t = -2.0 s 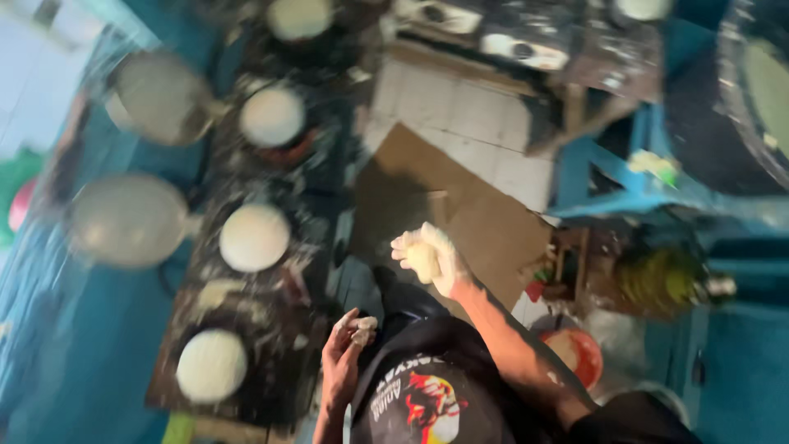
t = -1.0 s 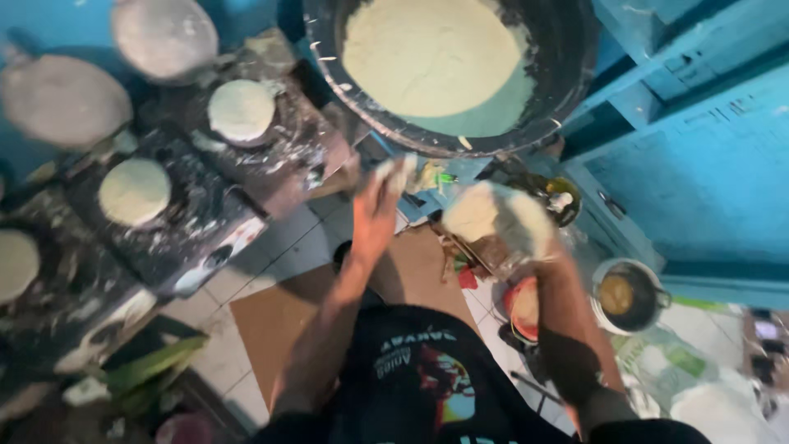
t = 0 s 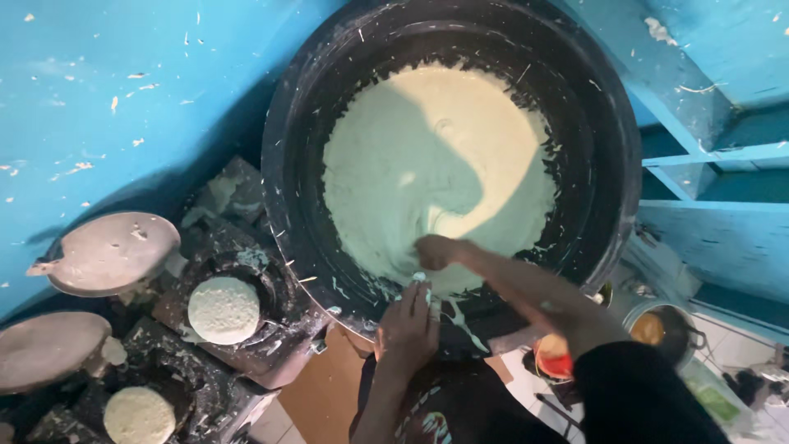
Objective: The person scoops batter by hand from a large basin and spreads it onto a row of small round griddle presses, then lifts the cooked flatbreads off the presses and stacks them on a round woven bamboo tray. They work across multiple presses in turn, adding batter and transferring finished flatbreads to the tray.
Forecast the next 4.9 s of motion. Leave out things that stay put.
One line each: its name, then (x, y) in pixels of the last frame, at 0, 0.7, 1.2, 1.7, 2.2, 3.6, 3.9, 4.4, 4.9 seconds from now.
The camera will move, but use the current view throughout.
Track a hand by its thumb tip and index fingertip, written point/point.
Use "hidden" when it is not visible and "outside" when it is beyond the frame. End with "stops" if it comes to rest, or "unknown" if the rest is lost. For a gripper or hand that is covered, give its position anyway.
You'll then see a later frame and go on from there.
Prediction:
lump of sticky pale dough: (602, 264) (471, 292) (647, 176) (511, 213) (521, 211) (420, 265) (238, 313) (218, 303) (215, 318)
thin round flatbread, growing into a stack: (223, 310) (223, 310) (223, 310) (223, 310) (223, 310) (90, 360) (123, 425) stops
left hand: (435, 306)/(425, 282) (438, 321)/(435, 293) (187, 343)/(175, 328) (162, 326)/(152, 318) (206, 312)/(138, 300) (89, 393)/(37, 387) (125, 441)/(81, 428) outside/(113, 438) outside/(92, 436)
right hand: (419, 267)/(421, 261) (454, 300)/(447, 292) (660, 200)/(632, 164) (535, 195)/(499, 187) (525, 187)/(501, 190) (413, 264)/(399, 258) (237, 324)/(223, 317) (223, 326)/(201, 308) (222, 340)/(193, 330)

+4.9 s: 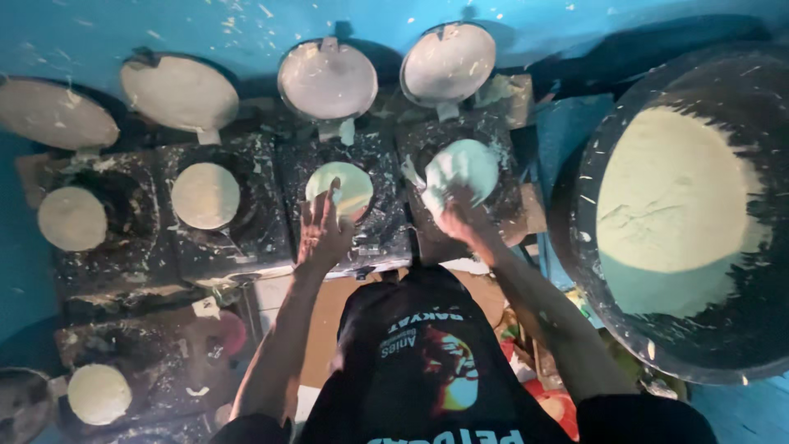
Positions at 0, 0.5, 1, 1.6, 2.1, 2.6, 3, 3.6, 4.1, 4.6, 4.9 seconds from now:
lump of sticky pale dough: (459, 173) (465, 168) (516, 162) (384, 194) (347, 186) (356, 178) (357, 175) (377, 168) (353, 165) (191, 170) (207, 185)
thin round flatbread, growing into a stack: (339, 191) (338, 192) (335, 194) (219, 152) (199, 193) (202, 192) (198, 193) (198, 194) (147, 185) (64, 398) (82, 400)
left hand: (350, 218)/(338, 177) (362, 231)/(344, 188) (358, 227)/(345, 186) (205, 169)/(176, 133) (203, 225)/(189, 181) (233, 223)/(211, 176) (225, 211)/(191, 167) (241, 219)/(209, 177) (119, 202)/(70, 186) (51, 409)/outside (100, 418)/(63, 414)
right hand: (439, 193)/(439, 167) (466, 175)/(476, 148) (518, 157)/(528, 138) (389, 190)/(382, 178) (334, 193)/(344, 171) (334, 190)/(347, 171) (340, 184)/(353, 166) (370, 168)/(380, 152) (352, 135)/(336, 143) (179, 197)/(186, 176) (198, 206)/(203, 178)

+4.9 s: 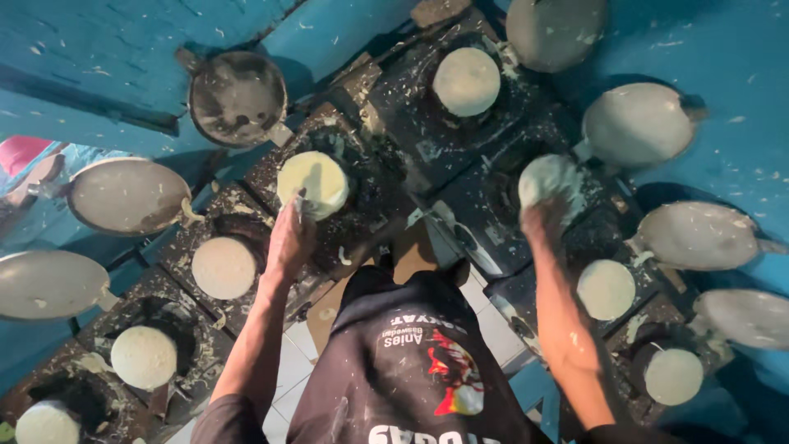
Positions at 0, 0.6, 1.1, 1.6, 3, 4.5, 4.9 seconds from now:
lump of sticky pale dough: (549, 180) (544, 186) (559, 186) (597, 222) (547, 237) (489, 194) (471, 230)
left hand: (314, 215)/(301, 182) (324, 227)/(310, 191) (437, 145)/(446, 109) (472, 124)/(508, 80) (418, 35)/(419, 38) (346, 198)/(310, 162) (338, 222)/(310, 183)
right hand: (525, 181)/(549, 172) (522, 185)/(546, 171) (588, 181)/(601, 169) (637, 217)/(622, 209) (579, 235)/(551, 212) (522, 163)/(492, 156) (492, 213)/(461, 210)

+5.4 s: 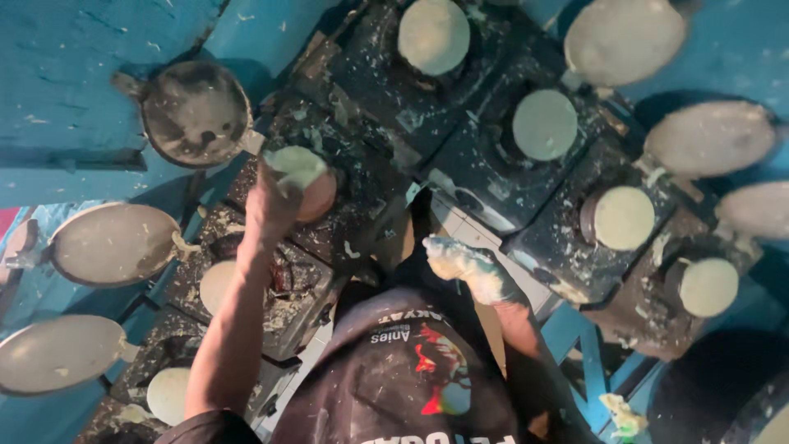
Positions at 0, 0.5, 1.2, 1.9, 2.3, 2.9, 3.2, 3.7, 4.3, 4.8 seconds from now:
lump of sticky pale dough: (456, 260) (366, 192) (293, 167) (290, 172) (315, 142) (283, 241) (223, 266) (220, 281) (220, 282) (216, 207)
thin round flatbread, growing into a stack: (296, 169) (174, 265) (198, 315) (197, 311) (206, 299) (33, 381) outside outside (123, 435) (142, 421)
left hand: (294, 186)/(270, 156) (211, 281)/(167, 245) (269, 315)/(232, 283) (269, 329)/(231, 299) (276, 307)/(247, 283) (120, 350)/(50, 347) (163, 417)/(119, 402) (207, 421)/(173, 401) (200, 368)/(132, 392) (225, 347)/(162, 371)
right hand: (478, 246)/(441, 243) (357, 185)/(340, 183) (284, 193)/(273, 158) (275, 165)/(267, 155) (303, 137)/(304, 132) (279, 250)/(272, 250) (223, 296)/(211, 284) (213, 307)/(201, 281) (206, 279)/(192, 266) (200, 215)/(197, 194)

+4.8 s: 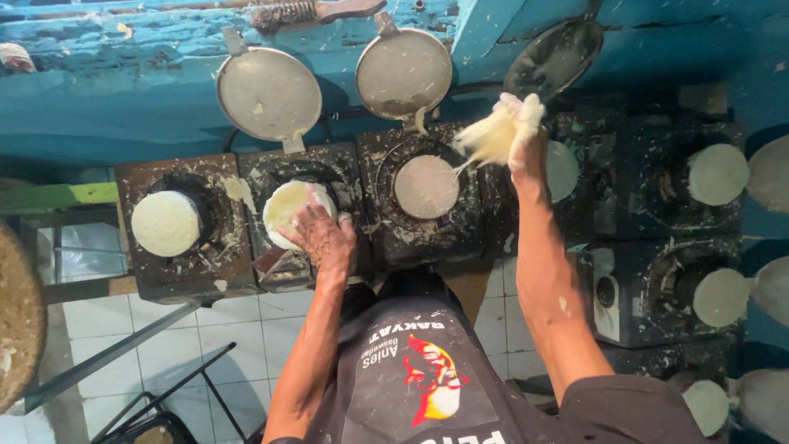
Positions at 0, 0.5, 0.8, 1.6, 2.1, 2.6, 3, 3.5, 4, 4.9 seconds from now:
lump of sticky pale dough: (499, 133) (497, 172) (383, 215) (308, 197) (307, 205) (325, 180) (372, 198) (354, 241) (268, 263) (132, 300)
thin round flatbread, growing into a stack: (297, 212) (290, 201) (156, 179) (151, 221) (155, 220) (157, 220) (156, 219) (134, 195) outside outside
left hand: (350, 220)/(307, 189) (305, 210)/(258, 191) (173, 207)/(119, 169) (181, 267)/(162, 224) (182, 262)/(163, 217) (176, 268)/(166, 224) (182, 261)/(173, 226) (132, 203)/(112, 175) outside outside
right hand: (498, 129)/(486, 110) (519, 149)/(483, 148) (378, 218)/(366, 209) (282, 219)/(288, 187) (287, 215)/(301, 184) (320, 182)/(314, 173) (402, 174)/(368, 168) (373, 212)/(342, 211) (280, 239)/(260, 235) (111, 293)/(143, 262)

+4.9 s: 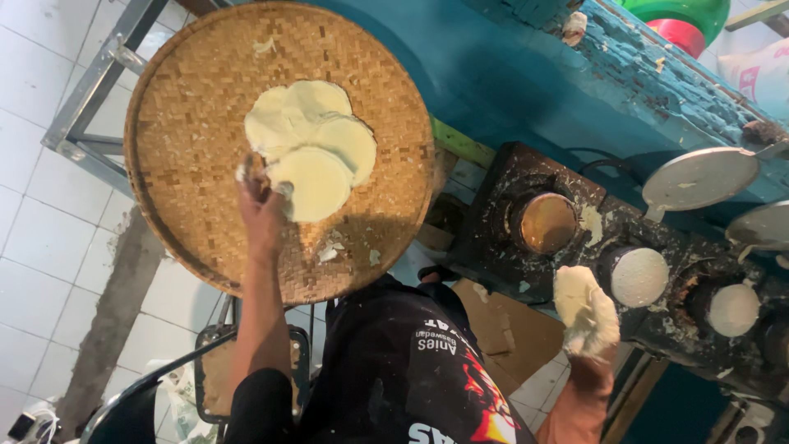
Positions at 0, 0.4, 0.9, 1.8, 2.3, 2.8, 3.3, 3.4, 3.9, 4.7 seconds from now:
lump of sticky pale dough: (583, 308) (582, 313) (567, 251) (553, 220) (601, 232) (642, 302) outside outside outside hidden
thin round flatbread, growing into a stack: (308, 184) (312, 186) (323, 190) (327, 198) (327, 198) (327, 198) hidden hidden hidden hidden
left hand: (282, 190)/(247, 155) (287, 189)/(252, 165) (361, 219)/(330, 182) (486, 214)/(490, 201) (500, 226)/(501, 202) (480, 242)/(479, 217) (556, 371)/(563, 360) (583, 398)/(591, 388) outside outside
right hand: (597, 303)/(581, 272) (603, 305)/(608, 279) (557, 249)/(558, 237) (536, 223)/(544, 210) (600, 228)/(599, 217) (669, 333)/(648, 299) outside outside outside outside

